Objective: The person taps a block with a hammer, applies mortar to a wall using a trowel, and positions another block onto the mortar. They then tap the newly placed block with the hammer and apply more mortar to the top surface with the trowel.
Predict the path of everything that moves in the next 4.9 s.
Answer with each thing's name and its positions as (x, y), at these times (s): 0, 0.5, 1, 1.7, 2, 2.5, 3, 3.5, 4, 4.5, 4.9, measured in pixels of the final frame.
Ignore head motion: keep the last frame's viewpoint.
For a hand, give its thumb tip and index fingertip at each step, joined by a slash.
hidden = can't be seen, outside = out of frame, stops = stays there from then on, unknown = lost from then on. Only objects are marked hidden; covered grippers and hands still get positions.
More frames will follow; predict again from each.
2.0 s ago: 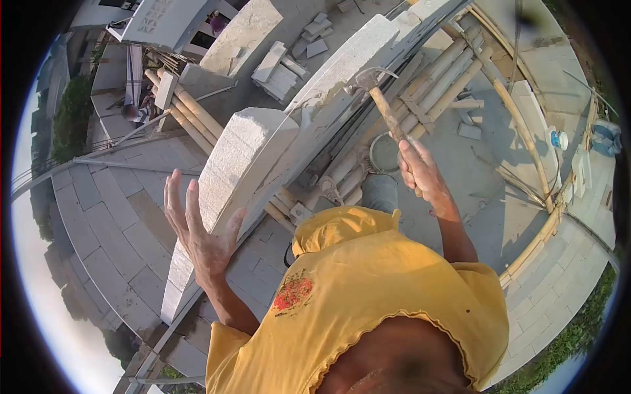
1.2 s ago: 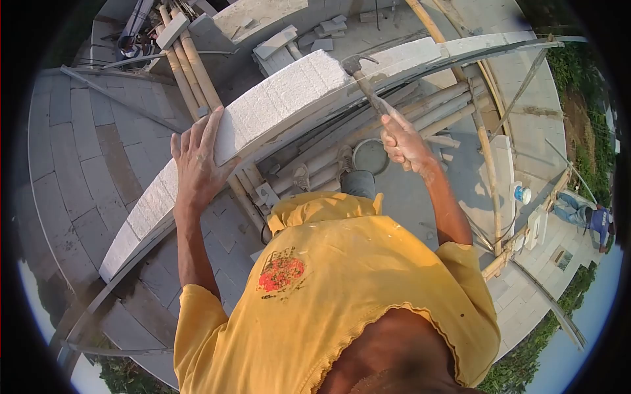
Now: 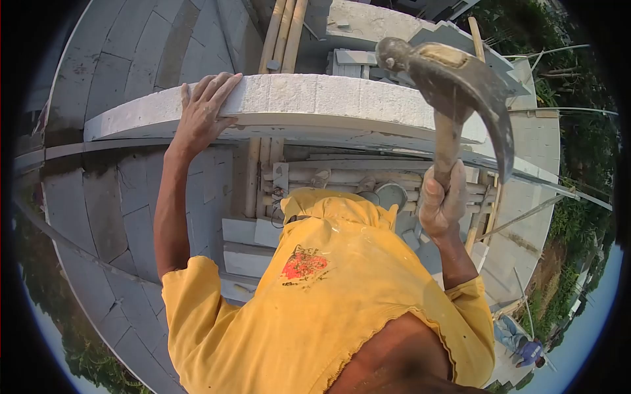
claw hammer with wooden handle: (449, 113) (354, 115) (465, 120) (492, 157) (517, 211) (473, 159) (492, 163) (496, 184) (469, 136) (513, 210) (510, 187)
left hand: (231, 124)/(239, 76) (232, 118)/(241, 73) (298, 136)/(328, 79) (380, 124)/(416, 106) (383, 131)/(416, 103) (400, 131)/(431, 110) (399, 130)/(432, 112) (343, 126)/(375, 82) (315, 118)/(350, 79) (326, 126)/(359, 85) (380, 130)/(415, 103)
right hand: (420, 180)/(443, 138) (381, 158)/(381, 124) (459, 178)/(473, 153) (487, 193)/(495, 179) (509, 228)/(503, 221) (478, 176)/(473, 167) (489, 176)/(485, 168) (485, 210)/(497, 202) (460, 182)/(481, 162) (504, 220)/(498, 207) (510, 194)/(507, 187)

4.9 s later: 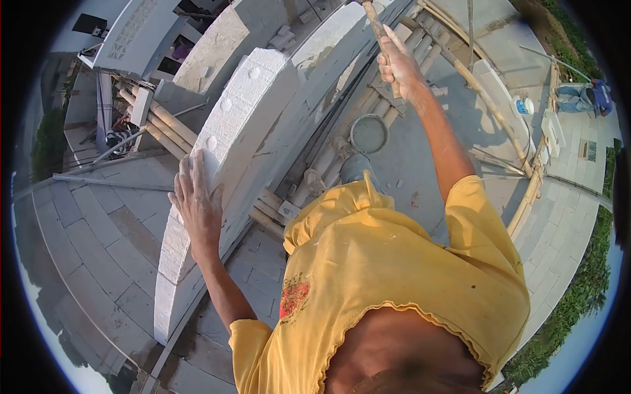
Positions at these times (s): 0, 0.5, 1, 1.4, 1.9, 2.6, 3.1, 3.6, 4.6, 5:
claw hammer with wooden handle: (378, 32) (316, 57) (238, 186) (173, 276) (148, 231) (273, 68) (400, 40) (329, 52) (371, 141) (279, 217)
left hand: (221, 188)/(200, 153) (219, 188)/(198, 152) (191, 273)/(158, 263) (186, 276)/(158, 266) (188, 279)/(155, 267) (210, 204)/(193, 174) (227, 179)/(199, 136) (238, 150)/(223, 111) (327, 204)/(325, 202) (280, 234)/(297, 222)
right hand: (383, 39)/(381, 33) (341, 70)/(333, 60) (288, 186)/(263, 176) (198, 271)/(174, 268) (184, 251)/(166, 219) (315, 110)/(310, 75) (415, 62)/(414, 58) (352, 69)/(345, 61) (389, 150)/(390, 143) (292, 215)/(291, 199)

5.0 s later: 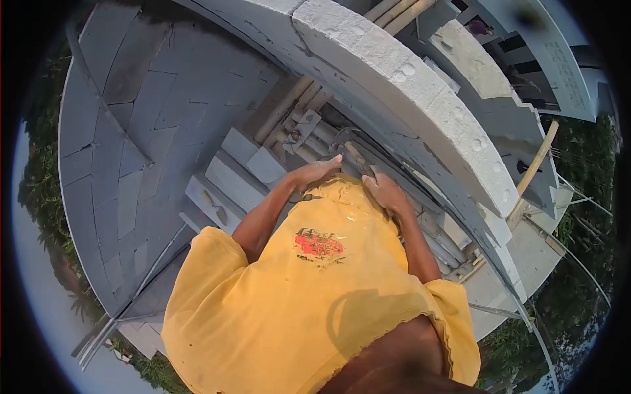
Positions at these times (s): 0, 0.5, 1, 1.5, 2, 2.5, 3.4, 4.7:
claw hammer with wooden handle: (357, 158) (282, 172) (325, 138) (365, 175) (381, 167) (352, 161) (389, 177) (289, 163)
left hand: (341, 160)/(346, 173) (284, 148)/(283, 153) (322, 149)/(321, 142) (360, 178)/(366, 174) (373, 167)/(379, 168) (338, 162)/(346, 159) (381, 191)/(384, 190) (280, 162)/(287, 160)
right hand: (365, 179)/(373, 171) (381, 193)/(390, 185) (349, 218)/(348, 218) (317, 222)/(319, 219) (296, 212)/(295, 204) (266, 187)/(266, 177) (227, 176)/(230, 169) (211, 199)/(208, 204)

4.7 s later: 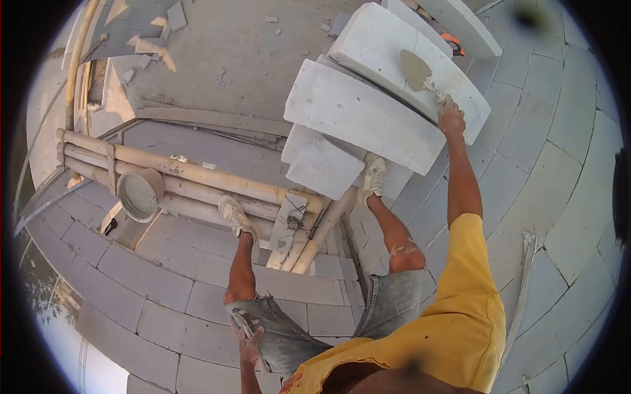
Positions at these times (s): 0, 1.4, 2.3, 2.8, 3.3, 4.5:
claw hammer with wooden handle: (248, 333) (271, 353) outside outside outside outside
pointed mason's trowel: (424, 79) (176, 371) (91, 342) (91, 358) (77, 364) (133, 359)
left hand: (262, 329)/(256, 321) (274, 358)/(268, 345) outside outside outside outside
right hand: (439, 113)/(448, 97) (188, 376)/(182, 371) (97, 361)/(91, 356) (97, 391)/(91, 380) unknown

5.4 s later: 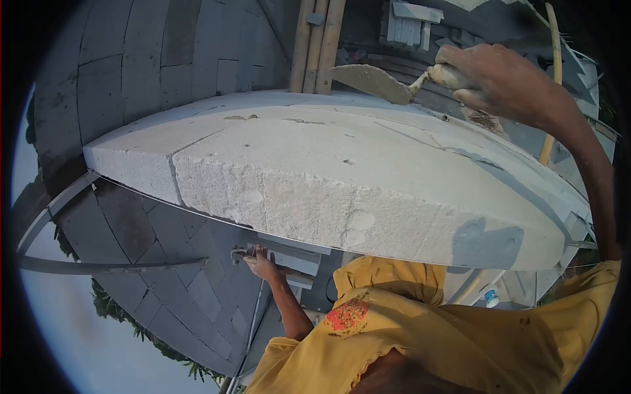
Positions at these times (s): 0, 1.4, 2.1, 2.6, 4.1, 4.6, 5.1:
claw hammer with wooden handle: (266, 264) hidden (394, 217) (366, 207) (331, 183) (331, 191) (342, 203)
pointed mason's trowel: (394, 86) (526, 379) (476, 287) (436, 199) (458, 181) (459, 183) (451, 239)
round mortar bucket: (436, 196) (436, 196) (436, 196) (436, 196) (443, 200) (441, 199) (443, 214)
left hand: (257, 248)/(251, 248) (317, 212)/(317, 201) (385, 232)/(384, 221) (369, 215)/(367, 207) (335, 191)/(331, 184) (336, 197)/(333, 190) (349, 212)/(347, 204)
right hand: (465, 96)/(455, 67) (527, 355)/(524, 356) (461, 282)/(459, 281) (440, 210)/(443, 203) (447, 184)/(445, 182) (447, 183)/(445, 182) (451, 232)/(449, 230)

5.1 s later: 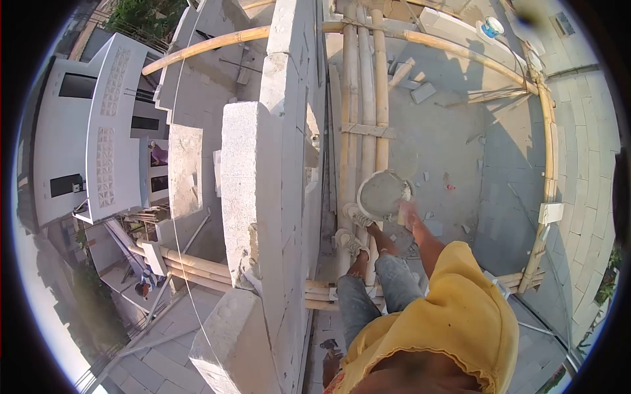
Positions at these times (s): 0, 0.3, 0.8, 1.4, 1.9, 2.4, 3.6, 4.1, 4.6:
claw hammer with wooden handle: (332, 352) (322, 338) (313, 293) (298, 205) (344, 242) (364, 136) (356, 116) (354, 114) (353, 126)
pointed mason's trowel: (406, 194) (448, 207) (495, 191) (485, 68) (420, 7) (377, 5) (394, 35) (374, 42) (383, 36)
round mortar bucket: (384, 196) (415, 206) (440, 195) (426, 94) (391, 50) (368, 36) stops
left hand: (341, 347)/(339, 343) (325, 327)/(323, 321) (334, 279)/(331, 274) (311, 207)/(310, 204) (361, 230)/(357, 230) (381, 131)/(377, 137) (368, 113)/(365, 120) (366, 113)/(365, 118) (364, 122)/(362, 129)
right hand: (394, 201)/(394, 200) (432, 212)/(428, 213) (474, 184)/(466, 183) (456, 70)/(448, 70) (401, 22)/(403, 29) (369, 18)/(372, 21) (402, 45)/(403, 39) (379, 52)/(383, 50) (386, 48)/(391, 49)

